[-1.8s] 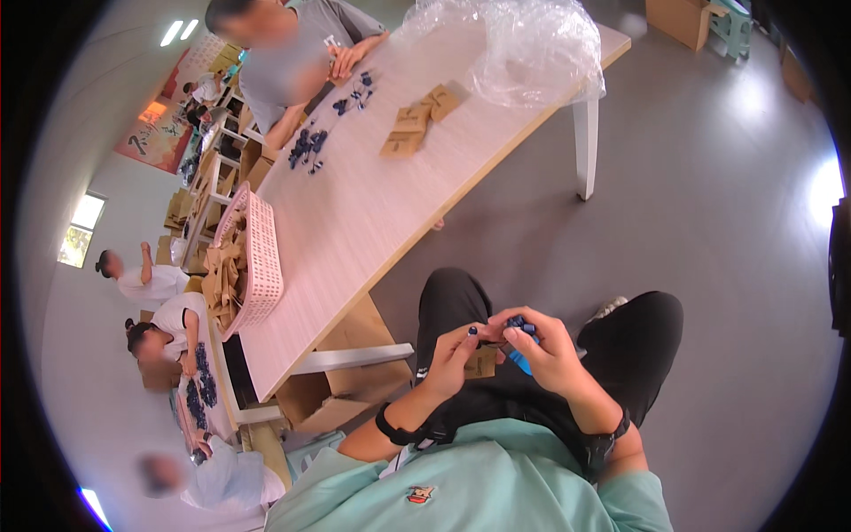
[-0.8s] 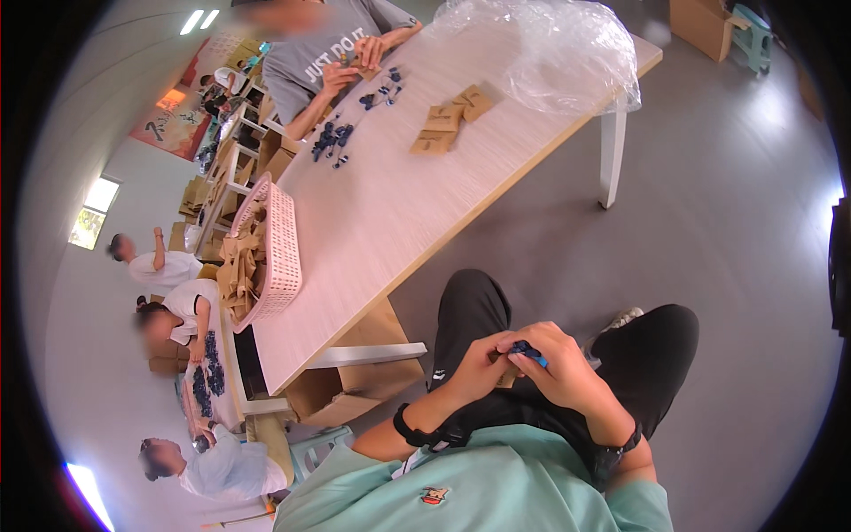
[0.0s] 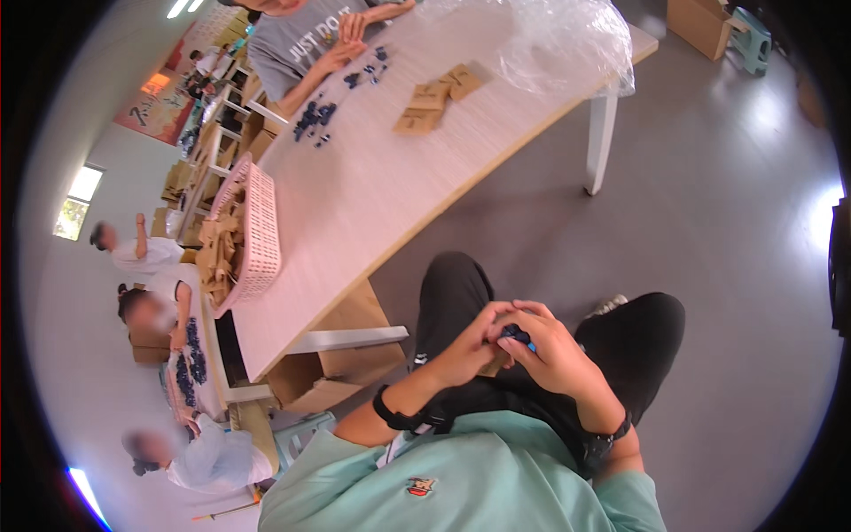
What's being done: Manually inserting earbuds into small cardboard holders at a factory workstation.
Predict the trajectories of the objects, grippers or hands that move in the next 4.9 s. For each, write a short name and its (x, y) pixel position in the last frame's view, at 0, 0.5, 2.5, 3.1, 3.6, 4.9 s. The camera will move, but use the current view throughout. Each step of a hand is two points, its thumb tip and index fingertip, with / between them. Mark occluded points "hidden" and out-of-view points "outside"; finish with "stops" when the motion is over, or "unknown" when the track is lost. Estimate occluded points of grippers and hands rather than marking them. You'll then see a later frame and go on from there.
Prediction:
dark blue earbuds: (513, 332) (530, 325) hidden (466, 328) (434, 293) (349, 221)
small brown cardboard sleeve: (495, 360) (493, 354) (482, 345) (464, 333) (437, 298) (346, 228)
left hand: (509, 345)/(515, 307) (508, 352)/(513, 313) (511, 362)/(514, 351) (495, 343)/(496, 327) (460, 306)/(461, 256) (368, 232)/(340, 212)
right hand: (504, 345)/(501, 333) (518, 331)/(511, 333) (493, 359)/(486, 344) (480, 342)/(488, 333) (472, 327)/(481, 294) (345, 227)/(343, 214)

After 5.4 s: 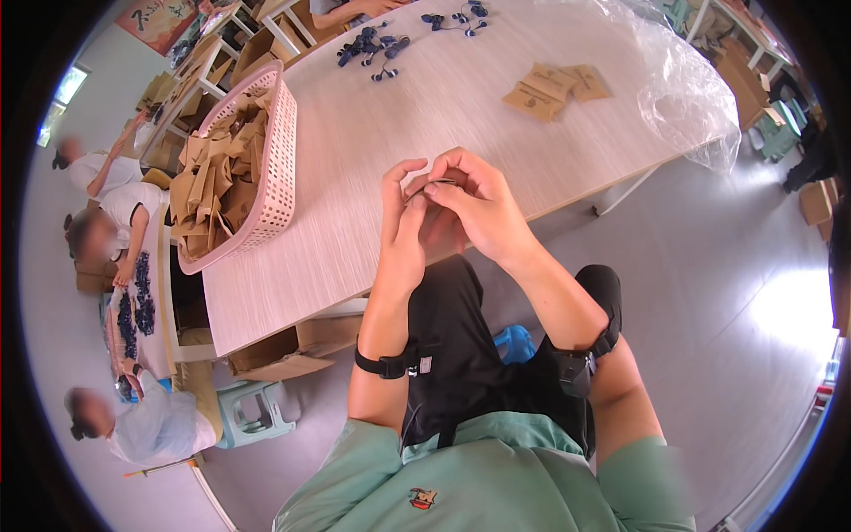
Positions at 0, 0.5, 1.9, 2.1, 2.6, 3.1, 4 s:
small brown cardboard sleeve: (440, 202) (433, 197) (519, 344) (517, 346) (507, 364) (502, 375) (500, 341)
left hand: (418, 196)/(419, 162) (435, 203)/(434, 166) (508, 344)/(506, 343) (503, 347)/(503, 344) (479, 366)/(476, 367) (475, 381)/(474, 379) (497, 377)/(510, 336)
right hand: (431, 184)/(428, 178) (444, 188)/(421, 184) (498, 345)/(493, 301) (500, 347)/(494, 310) (506, 390)/(476, 361) (504, 403)/(479, 384) (502, 351)/(488, 310)

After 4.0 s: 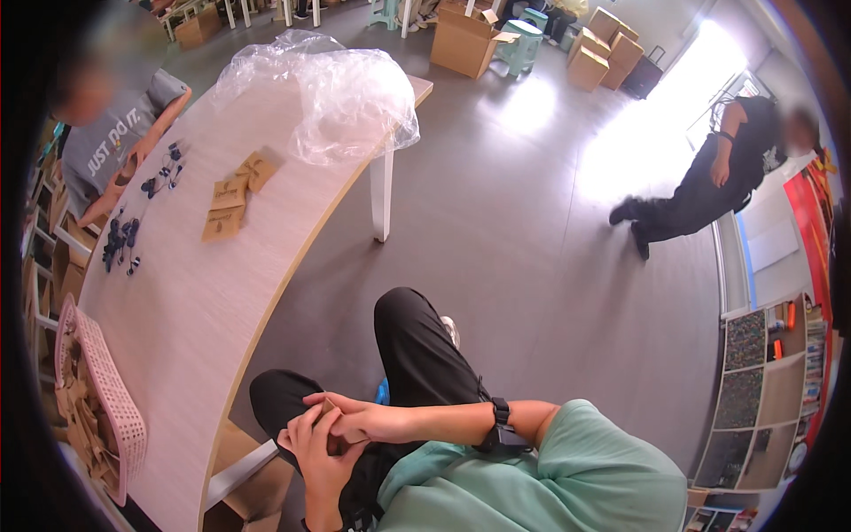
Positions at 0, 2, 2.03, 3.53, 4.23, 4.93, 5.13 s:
small brown cardboard sleeve: (332, 419) (339, 435) (338, 435) (289, 440) (318, 410) (321, 439) (315, 442)
left hand: (361, 443)/(333, 411) (340, 429)/(317, 401) (340, 430)/(318, 402) (275, 438)/(296, 410) (314, 426)/(306, 398) (321, 434)/(308, 418) (317, 437)/(305, 420)
right hand: (334, 427)/(307, 402) (343, 415)/(335, 406) (342, 414)/(336, 406) (352, 417)/(345, 416) (331, 406)/(327, 389) (323, 413)/(323, 410) (324, 419)/(323, 415)

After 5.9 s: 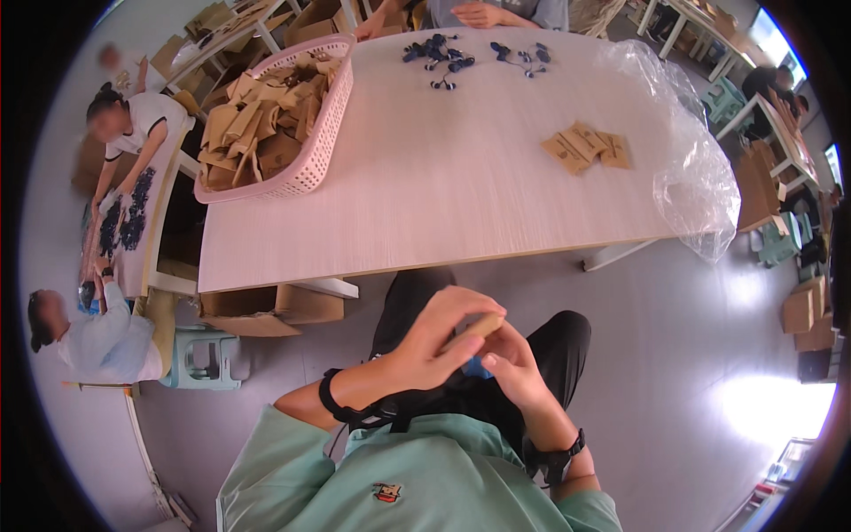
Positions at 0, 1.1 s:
small brown cardboard sleeve: (476, 331) (546, 140)
left hand: (478, 340)/(492, 308) (311, 118)/(304, 109)
right hand: (480, 354)/(475, 329) (542, 171)/(553, 120)

